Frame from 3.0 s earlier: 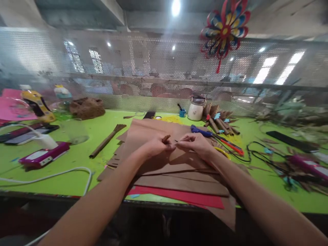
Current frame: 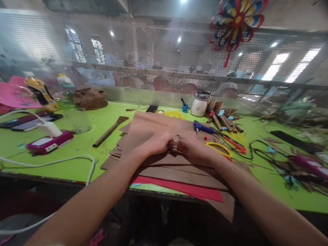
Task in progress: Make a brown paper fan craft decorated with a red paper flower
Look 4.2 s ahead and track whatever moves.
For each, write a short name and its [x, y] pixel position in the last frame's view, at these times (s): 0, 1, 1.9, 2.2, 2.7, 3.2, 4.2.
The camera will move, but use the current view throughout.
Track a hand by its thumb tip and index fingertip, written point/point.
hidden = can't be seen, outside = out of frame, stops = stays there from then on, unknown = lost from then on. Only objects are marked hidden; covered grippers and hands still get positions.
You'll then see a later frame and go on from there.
bundle of brown paper strips: [171, 143] [171, 143] [167, 134] [167, 132] [171, 134] [168, 132] [165, 130]
narrow brown paper strip: [175, 147] [178, 147] [177, 141] [178, 137] hidden hidden hidden
narrow brown paper strip: hidden hidden hidden hidden hidden [179, 136] [187, 129]
left hand: [172, 147]/[170, 149] [169, 148]/[169, 149] [177, 143]/[172, 142] [177, 141]/[172, 142] [180, 140]/[175, 145] [180, 140]/[173, 144] [173, 138]/[170, 139]
right hand: [180, 149]/[181, 152] [188, 149]/[187, 151] [183, 142]/[184, 144] [182, 140]/[178, 128] [180, 136]/[180, 139] [183, 133]/[183, 137] [196, 122]/[193, 128]

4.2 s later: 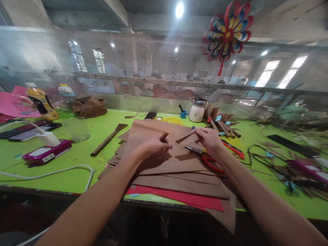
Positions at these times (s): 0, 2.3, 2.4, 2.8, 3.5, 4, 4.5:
bundle of brown paper strips: [163, 137] [167, 147] [168, 148] [171, 151] stops
narrow brown paper strip: [186, 136] [172, 155] [173, 155] [174, 155] stops
left hand: [171, 145]/[169, 146] [170, 156]/[168, 155] [171, 156]/[170, 155] [171, 155]/[168, 156] [170, 154]/[167, 157] [170, 154]/[167, 156] [168, 155]/[167, 156]
right hand: [193, 129]/[192, 135] [178, 156]/[176, 160] [178, 157]/[176, 160] [179, 158]/[180, 161] [182, 158]/[184, 161] [181, 161]/[182, 160] [182, 162]/[181, 160]

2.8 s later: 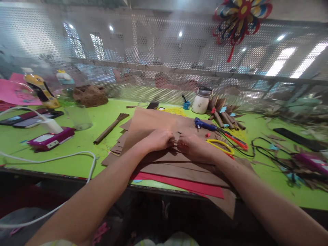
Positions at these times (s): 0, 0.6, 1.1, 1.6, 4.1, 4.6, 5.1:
bundle of brown paper strips: [172, 141] [172, 142] [171, 142] [172, 143] [172, 133] [169, 132] [167, 127]
narrow brown paper strip: hidden hidden hidden hidden [180, 136] [183, 134] [185, 127]
left hand: [173, 144]/[170, 146] [172, 144]/[169, 146] [171, 143]/[169, 145] [169, 145]/[168, 146] [180, 140]/[177, 143] [174, 140]/[175, 142] [178, 134]/[173, 140]
right hand: [180, 148]/[181, 151] [184, 148]/[185, 151] [183, 151]/[183, 150] [183, 152]/[182, 150] [182, 134]/[184, 138] [190, 126]/[192, 132] [194, 124]/[189, 127]

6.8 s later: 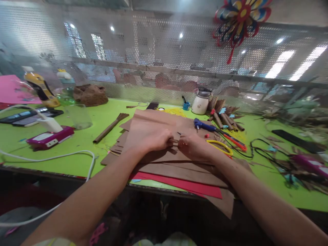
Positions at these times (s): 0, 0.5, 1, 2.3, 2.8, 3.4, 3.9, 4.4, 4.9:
bundle of brown paper strips: [172, 141] [173, 143] [173, 143] hidden [170, 132] [173, 135] [172, 134] [169, 131] [170, 132]
narrow brown paper strip: [176, 145] [178, 146] [179, 146] [176, 139] [179, 137] hidden hidden hidden hidden
narrow brown paper strip: hidden hidden hidden hidden hidden hidden [183, 136] [184, 132] [189, 134]
right hand: [182, 146]/[182, 150] [186, 147]/[187, 149] [186, 146]/[186, 148] [183, 140]/[177, 140] [181, 135]/[183, 141] [181, 139]/[181, 141] [188, 133]/[189, 135] [194, 125]/[192, 129] [188, 142]/[182, 139]

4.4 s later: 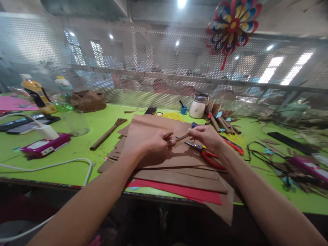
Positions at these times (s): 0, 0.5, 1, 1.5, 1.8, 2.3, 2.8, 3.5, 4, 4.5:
bundle of brown paper strips: [168, 136] [168, 138] [163, 127] [170, 144] [170, 144] [171, 145] [171, 146] [170, 146] [169, 142] [167, 138]
narrow brown paper strip: [182, 137] [187, 139] [175, 140] [174, 148] [174, 148] [175, 149] [176, 150] [174, 149] [174, 144] [175, 146]
left hand: [176, 143]/[172, 143] [181, 148]/[177, 156] [173, 133]/[172, 137] [174, 152]/[173, 154] [172, 149]/[169, 153] [174, 151]/[172, 152] [170, 149]/[166, 152] [168, 149]/[166, 150] unknown
right hand: [191, 130]/[190, 134] [186, 148]/[180, 144] [180, 147]/[185, 154] [177, 150]/[176, 153] [179, 151]/[176, 155] [180, 152]/[180, 155] [186, 151]/[186, 155] [182, 150]/[184, 153] [183, 146]/[182, 146] [182, 145]/[180, 147]

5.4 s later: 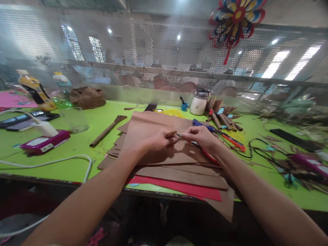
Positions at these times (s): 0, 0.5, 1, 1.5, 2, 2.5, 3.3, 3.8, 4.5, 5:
bundle of brown paper strips: [170, 135] [171, 135] [170, 134] [169, 132] [169, 134] [165, 128] [170, 136] [169, 139] [171, 142] [171, 142]
narrow brown paper strip: hidden hidden hidden [180, 137] [181, 137] [184, 129] [175, 141] [174, 146] [174, 146] [176, 148]
left hand: [180, 140]/[176, 145] [179, 139]/[177, 146] [181, 139]/[177, 147] [178, 141]/[174, 143] [176, 142]/[174, 144] [178, 136]/[173, 141] [177, 142]/[176, 144] [170, 147]/[170, 149] [171, 148]/[168, 150] [169, 147]/[167, 149]
right hand: [183, 136]/[185, 140] [180, 136]/[181, 139] [180, 135]/[183, 140] [183, 133]/[185, 136] [187, 129]/[188, 136] [190, 126]/[184, 127] [180, 148]/[177, 152] [178, 148]/[177, 151] [180, 149]/[179, 153] [185, 149]/[185, 152]

